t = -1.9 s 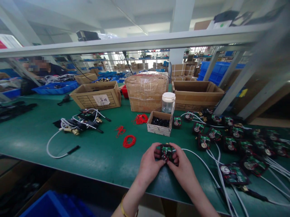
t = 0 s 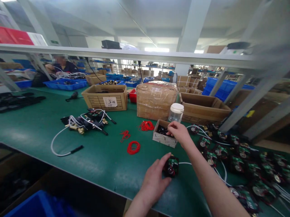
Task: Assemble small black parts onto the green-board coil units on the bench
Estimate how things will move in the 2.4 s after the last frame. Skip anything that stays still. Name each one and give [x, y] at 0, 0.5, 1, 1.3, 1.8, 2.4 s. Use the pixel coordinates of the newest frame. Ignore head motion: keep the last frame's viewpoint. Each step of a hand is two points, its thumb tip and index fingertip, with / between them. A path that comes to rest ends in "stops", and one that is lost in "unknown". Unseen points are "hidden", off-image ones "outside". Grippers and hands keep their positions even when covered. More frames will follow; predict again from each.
small black plastic part: [168, 132] [186, 170] [183, 172] [179, 168] hidden hidden
left hand: [166, 181]/[170, 155] [169, 176]/[173, 157] [169, 175]/[174, 157] [170, 175]/[174, 157] [169, 175]/[174, 158] [168, 174]/[174, 158]
right hand: [170, 129]/[168, 129] [190, 171]/[186, 168] [186, 172]/[184, 171] [180, 170]/[179, 169] [179, 169]/[178, 172] [178, 168]/[177, 172]

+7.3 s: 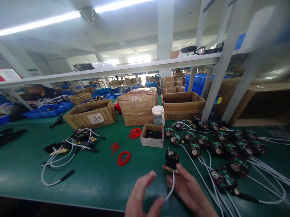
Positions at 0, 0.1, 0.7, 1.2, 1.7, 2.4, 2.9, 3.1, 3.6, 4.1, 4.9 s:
black coil unit with green board and white cable: [172, 160] [167, 164] [157, 172] [155, 165] [158, 166] [157, 162] stops
thin red rubber ring: hidden hidden hidden hidden hidden hidden hidden [122, 160] [117, 154] [139, 161] [159, 164]
right hand: [175, 165]/[170, 163] [172, 170]/[165, 163] [163, 180]/[157, 167] [176, 165]/[175, 170] [177, 161]/[177, 161] [177, 163]/[176, 158] [177, 163]/[175, 158] [177, 163]/[175, 159] [176, 163]/[174, 159] [161, 164]/[157, 161] [164, 161]/[165, 166]

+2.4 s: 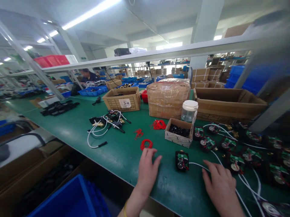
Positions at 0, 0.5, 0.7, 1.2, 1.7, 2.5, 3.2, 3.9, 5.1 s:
thin red rubber ring: hidden hidden [145, 145] [144, 140] [169, 155] [191, 165] [192, 168] [186, 163] [184, 153]
left hand: [160, 158]/[159, 151] [145, 150]/[147, 151] [144, 146]/[146, 148] [145, 134]/[143, 136] [168, 148]/[163, 149] [187, 157]/[192, 166] [193, 172]/[189, 164] [184, 163]/[185, 160] [182, 156]/[181, 152]
right hand: [204, 169]/[203, 162] [205, 168]/[202, 163] [204, 169]/[202, 163] [204, 169]/[201, 163] [192, 165]/[187, 161] [198, 165]/[198, 169] [196, 168]/[195, 170] [190, 164]/[190, 166] [188, 154]/[188, 157]

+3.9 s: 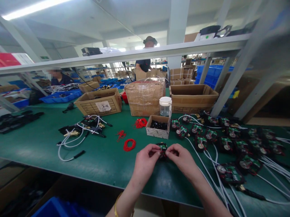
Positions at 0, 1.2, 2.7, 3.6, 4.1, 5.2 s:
thin red rubber ring: [163, 152] [162, 145] [161, 143] hidden hidden [162, 143]
left hand: [161, 152]/[161, 150] [160, 147]/[159, 144] [157, 144]/[160, 142] [161, 144]/[164, 143] [161, 143]/[164, 142] [158, 144]/[160, 142]
right hand: [167, 152]/[167, 154] [166, 145]/[166, 147] stops

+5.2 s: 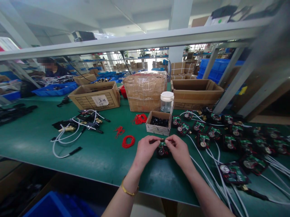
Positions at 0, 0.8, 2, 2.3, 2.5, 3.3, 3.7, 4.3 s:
right hand: [166, 141]/[166, 143] [166, 141]/[166, 143] [164, 140]/[166, 143] [164, 140]/[166, 143] [164, 140]/[166, 143] [161, 138]/[160, 141] stops

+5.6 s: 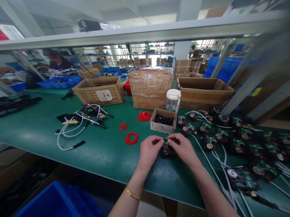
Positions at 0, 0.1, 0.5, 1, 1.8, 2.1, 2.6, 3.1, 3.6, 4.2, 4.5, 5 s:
left hand: [162, 141]/[164, 140] [162, 141]/[164, 140] [162, 141]/[164, 140] [162, 141]/[164, 140] [162, 140]/[164, 140] [161, 141]/[164, 139] [161, 140]/[164, 140] [163, 139]/[164, 140] [160, 140]/[164, 140] [154, 146]/[162, 137] [153, 160]/[167, 150] [170, 168]/[178, 157]
right hand: [168, 140]/[167, 140] [171, 139]/[168, 139] [173, 143]/[170, 140] [171, 142]/[170, 144] [169, 141]/[169, 138] [171, 139]/[169, 138] [172, 138]/[170, 138] [172, 142]/[173, 143] [174, 142]/[174, 145] [170, 153]/[170, 156] [167, 166]/[167, 170] [183, 160]/[184, 163]

